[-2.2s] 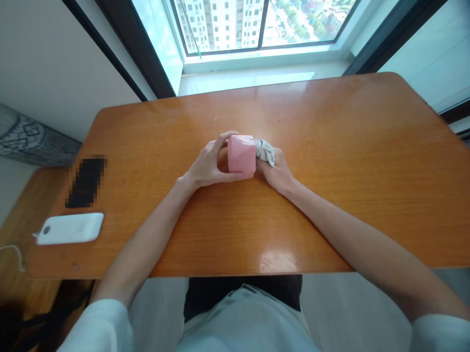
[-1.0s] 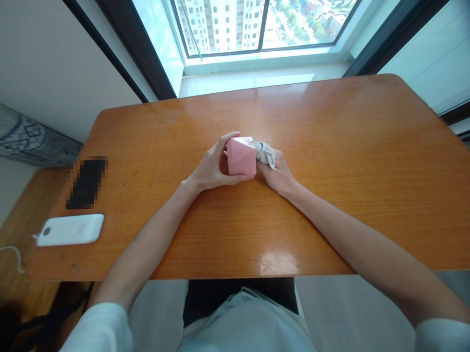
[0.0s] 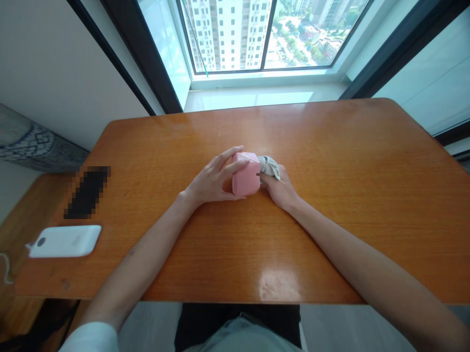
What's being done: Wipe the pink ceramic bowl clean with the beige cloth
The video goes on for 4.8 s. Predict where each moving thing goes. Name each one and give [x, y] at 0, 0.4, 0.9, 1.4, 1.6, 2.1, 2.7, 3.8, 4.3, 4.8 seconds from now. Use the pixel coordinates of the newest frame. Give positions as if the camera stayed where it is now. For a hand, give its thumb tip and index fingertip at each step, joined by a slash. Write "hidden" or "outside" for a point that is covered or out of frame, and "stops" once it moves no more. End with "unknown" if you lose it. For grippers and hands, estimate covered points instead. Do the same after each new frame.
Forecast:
left hand: [243, 202]/[248, 161] [245, 208]/[243, 148] [247, 200]/[243, 148] [248, 199]/[243, 150] [245, 206]/[243, 147] [246, 201]/[240, 145] [245, 206]/[242, 146] [249, 200]/[243, 145] [250, 198]/[243, 153] [252, 201]/[247, 154]

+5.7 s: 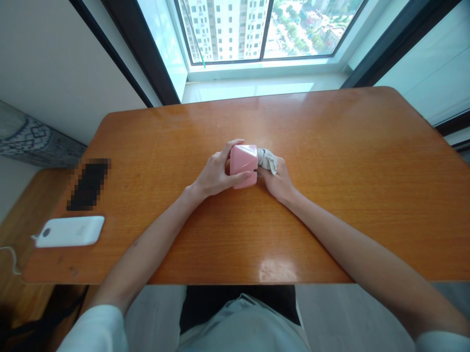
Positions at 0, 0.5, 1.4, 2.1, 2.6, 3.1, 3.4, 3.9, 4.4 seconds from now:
left hand: [253, 177]/[245, 144] [250, 192]/[245, 137] [251, 190]/[251, 147] [254, 180]/[245, 148] [248, 154]/[240, 163] [236, 157]/[244, 133] [248, 197]/[255, 160] [252, 186]/[253, 153] [248, 163]/[247, 150]

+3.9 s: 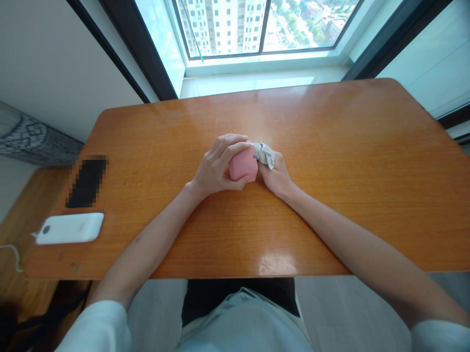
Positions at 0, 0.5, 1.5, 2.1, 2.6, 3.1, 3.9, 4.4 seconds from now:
left hand: [251, 180]/[252, 147] [246, 157]/[245, 145] [234, 133]/[237, 159] [231, 129]/[238, 158] [228, 149]/[244, 139] [250, 179]/[259, 159] [241, 143]/[246, 149] [231, 129]/[241, 153]
right hand: [248, 155]/[249, 160] [245, 158]/[247, 164] [246, 161]/[247, 167] [245, 162]/[253, 171] [247, 158]/[251, 168] [249, 157]/[256, 167] [247, 162]/[250, 167] [246, 161]/[252, 170]

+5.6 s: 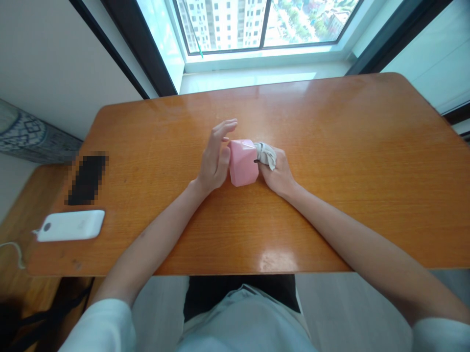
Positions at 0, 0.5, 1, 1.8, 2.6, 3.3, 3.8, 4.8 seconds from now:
beige cloth: [266, 154] [265, 153] [266, 153] [268, 150] stops
left hand: [228, 152]/[238, 127] [244, 170]/[254, 143] [243, 169]/[253, 143] [252, 186]/[260, 155] [255, 189]/[251, 133] [256, 186]/[254, 136] [254, 184]/[244, 127] [256, 182]/[248, 129]

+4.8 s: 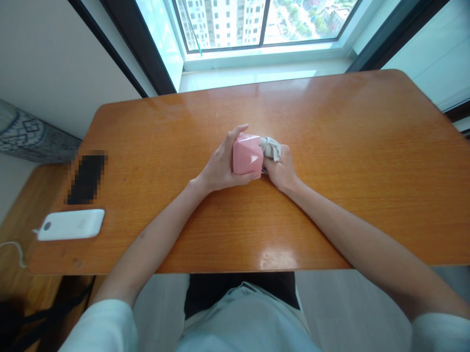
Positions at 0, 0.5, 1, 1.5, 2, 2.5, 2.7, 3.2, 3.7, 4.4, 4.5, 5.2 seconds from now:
pink faceted ceramic bowl: [248, 155] [248, 157] [248, 157] [243, 157] [249, 158] [247, 158] [248, 158] [248, 158] [245, 159] [241, 165] [243, 164] [243, 170]
beige cloth: [271, 149] [271, 148] [270, 148] [267, 150] [270, 149] [269, 148] [269, 150] [269, 150] [268, 151] [263, 156] stops
left hand: [256, 180]/[247, 127] [260, 189]/[252, 131] [261, 178]/[255, 139] [248, 154]/[245, 134] [259, 192]/[260, 147] [259, 176]/[258, 143] [260, 177]/[258, 143] [259, 172]/[256, 141] [252, 146]/[249, 142] unknown
right hand: [250, 153]/[257, 159] [253, 153]/[256, 157] [254, 153]/[259, 159] [250, 157]/[254, 159] [252, 150]/[256, 158] [251, 150]/[256, 157] [250, 150]/[257, 158] [250, 151]/[257, 160] [248, 155]/[260, 163] [251, 163]/[257, 167] stops

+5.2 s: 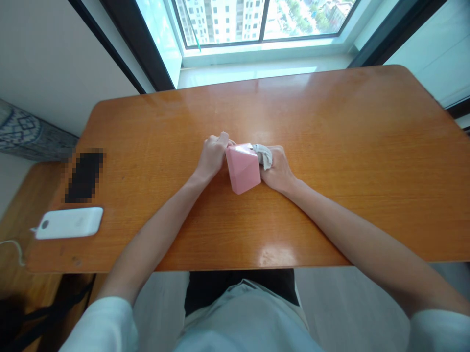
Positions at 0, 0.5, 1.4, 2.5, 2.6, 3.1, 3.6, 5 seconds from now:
pink faceted ceramic bowl: [243, 167] [243, 167] [244, 168] [243, 163] [241, 163] [242, 167] [245, 151] [241, 138]
beige cloth: [264, 155] [263, 155] [263, 154] [265, 154] [264, 156] [264, 157] [269, 147] hidden
left hand: [227, 126]/[231, 153] [225, 123]/[235, 149] [245, 170]/[245, 159] [232, 127]/[241, 147] [230, 125]/[241, 148] [231, 136]/[236, 152] [245, 155]/[249, 126] [246, 149]/[236, 122]
right hand: [251, 162]/[257, 168] [250, 162]/[259, 168] [246, 161]/[259, 167] [250, 161]/[259, 165] [250, 162]/[258, 166] [250, 162]/[258, 170] [253, 149]/[258, 157] unknown

